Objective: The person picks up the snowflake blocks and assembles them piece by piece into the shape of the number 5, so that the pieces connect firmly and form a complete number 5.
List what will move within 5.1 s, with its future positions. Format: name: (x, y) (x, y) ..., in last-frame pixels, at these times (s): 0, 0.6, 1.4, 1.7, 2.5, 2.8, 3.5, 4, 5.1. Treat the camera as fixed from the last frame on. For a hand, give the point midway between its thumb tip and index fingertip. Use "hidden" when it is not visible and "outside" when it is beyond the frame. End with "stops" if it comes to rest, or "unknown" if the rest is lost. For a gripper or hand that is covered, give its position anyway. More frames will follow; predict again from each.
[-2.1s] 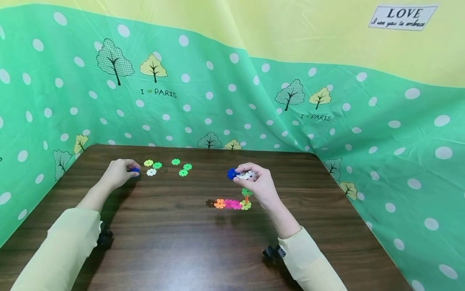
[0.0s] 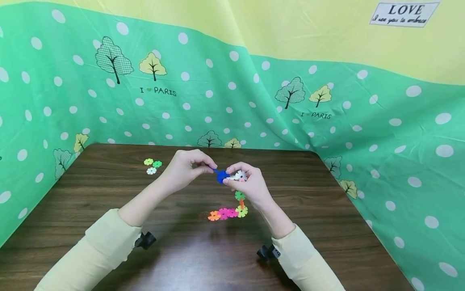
multicolored snowflake block assembly: (238, 198) (239, 199) (240, 197) (237, 197) (241, 201) (242, 201) (237, 199) (237, 203) (223, 178)
blue snowflake block: (216, 171) (215, 173) (218, 176) (218, 176) (220, 177) (220, 177) (219, 177) (220, 179) (216, 196)
left hand: (221, 171) (221, 173) (223, 175) (222, 174) (225, 175) (226, 177) (223, 178) (224, 180) (225, 171)
right hand: (232, 178) (231, 180) (231, 178) (229, 180) (231, 182) (230, 181) (233, 181) (231, 183) (228, 194)

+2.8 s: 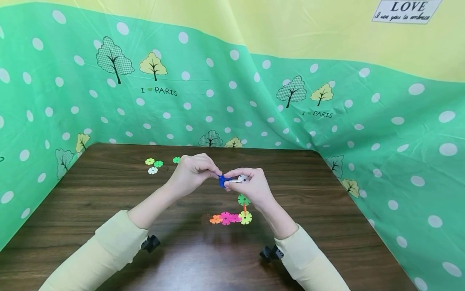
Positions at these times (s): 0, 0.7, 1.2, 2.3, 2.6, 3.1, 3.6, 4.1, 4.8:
multicolored snowflake block assembly: (243, 200) (238, 198) (238, 202) (224, 178) (222, 179) (234, 164) (231, 149) (221, 148) (221, 152)
blue snowflake block: (221, 177) (220, 176) (221, 179) (217, 195) (216, 196) (216, 194) (219, 183) (231, 180) (237, 182)
left hand: (227, 176) (224, 177) (225, 179) (226, 171) (226, 173) (221, 166) (216, 159) (215, 170) (175, 165)
right hand: (231, 181) (234, 180) (232, 183) (229, 194) (228, 195) (230, 191) (234, 177) (237, 171) (241, 171)

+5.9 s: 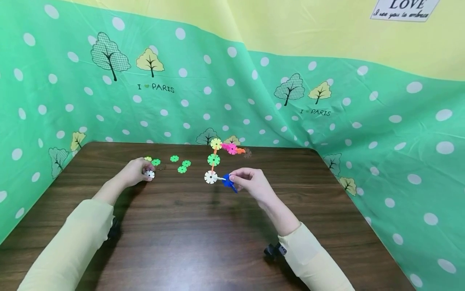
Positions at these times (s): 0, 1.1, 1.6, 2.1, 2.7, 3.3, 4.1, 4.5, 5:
multicolored snowflake block assembly: (214, 160) (212, 187) (218, 194) (214, 194) (207, 200) (206, 201) (203, 205) (211, 196) (231, 194)
blue snowflake block: (234, 187) (233, 198) (228, 199) (224, 200) (212, 227) (207, 230) (206, 229) (210, 209) (215, 193)
white snowflake block: (150, 174) (198, 191) (211, 195) (207, 195) (205, 190) (193, 189) (179, 186) (181, 185) (191, 185)
left hand: (158, 176) (211, 195) (219, 199) (217, 198) (216, 193) (202, 189) (188, 187) (190, 186) (200, 184)
right hand: (237, 178) (233, 189) (230, 192) (228, 196) (227, 198) (218, 220) (212, 225) (217, 210) (222, 194)

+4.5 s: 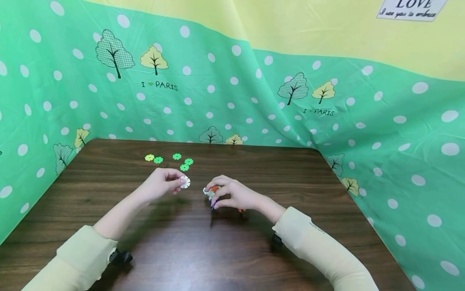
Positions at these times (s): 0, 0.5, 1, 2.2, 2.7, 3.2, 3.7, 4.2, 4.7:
multicolored snowflake block assembly: (214, 194) (233, 193) (236, 194) (241, 209) (240, 209) (244, 209) (235, 170) (221, 149) (218, 143)
blue snowflake block: (212, 207) (217, 191) (218, 187) (219, 190) (218, 188) (218, 188) (222, 186) (218, 180) (221, 176)
white snowflake block: (185, 182) (195, 182) (205, 186) (207, 187) (209, 187) (211, 187) (216, 194) (217, 189) (221, 185)
left hand: (193, 184) (203, 182) (213, 186) (215, 185) (217, 185) (220, 185) (220, 194) (221, 191) (223, 187)
right hand: (220, 208) (225, 192) (226, 190) (224, 192) (224, 191) (226, 191) (228, 185) stops

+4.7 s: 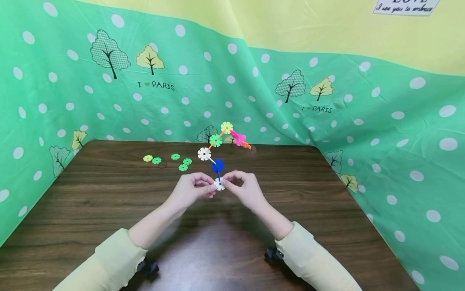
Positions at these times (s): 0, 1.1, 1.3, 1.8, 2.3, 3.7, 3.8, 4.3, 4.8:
multicolored snowflake block assembly: (216, 142) (208, 149) (211, 146) (211, 143) (213, 140) (212, 133) (211, 132) (208, 133) (207, 133)
blue snowflake block: (219, 175) (227, 175) (230, 171) (232, 167) (232, 164) (230, 161) (229, 161) (225, 164) (225, 165)
white snowflake block: (219, 184) (231, 182) (233, 179) (235, 173) (236, 170) (232, 169) (231, 169) (228, 171) (227, 171)
green snowflake block: (183, 167) (183, 167) (183, 167) (183, 167) (183, 167) (204, 175) (207, 177) (216, 178) (219, 177)
left hand: (222, 187) (206, 171) (193, 167) (185, 167) (188, 170) (211, 175) (214, 177) (222, 176) (224, 175)
right hand: (229, 182) (237, 179) (240, 176) (242, 171) (243, 168) (241, 167) (240, 167) (236, 169) (235, 169)

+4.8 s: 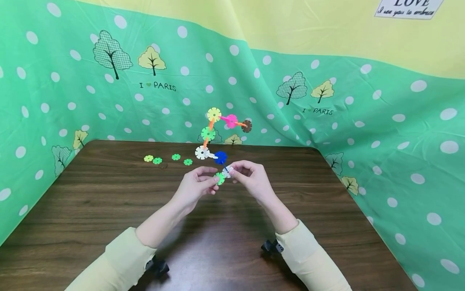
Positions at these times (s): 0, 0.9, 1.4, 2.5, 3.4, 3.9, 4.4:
blue snowflake block: (225, 166) (225, 164) (225, 164) (228, 161) (234, 163) stops
white snowflake block: (227, 172) (227, 171) (227, 172) (230, 170) (238, 169) stops
green snowflake block: (219, 178) (219, 176) (220, 176) (222, 174) (233, 174) stops
left hand: (225, 176) (225, 178) (225, 177) (219, 178) (174, 170) (171, 174) (172, 176)
right hand: (236, 170) (235, 170) (235, 170) (238, 168) (246, 166) stops

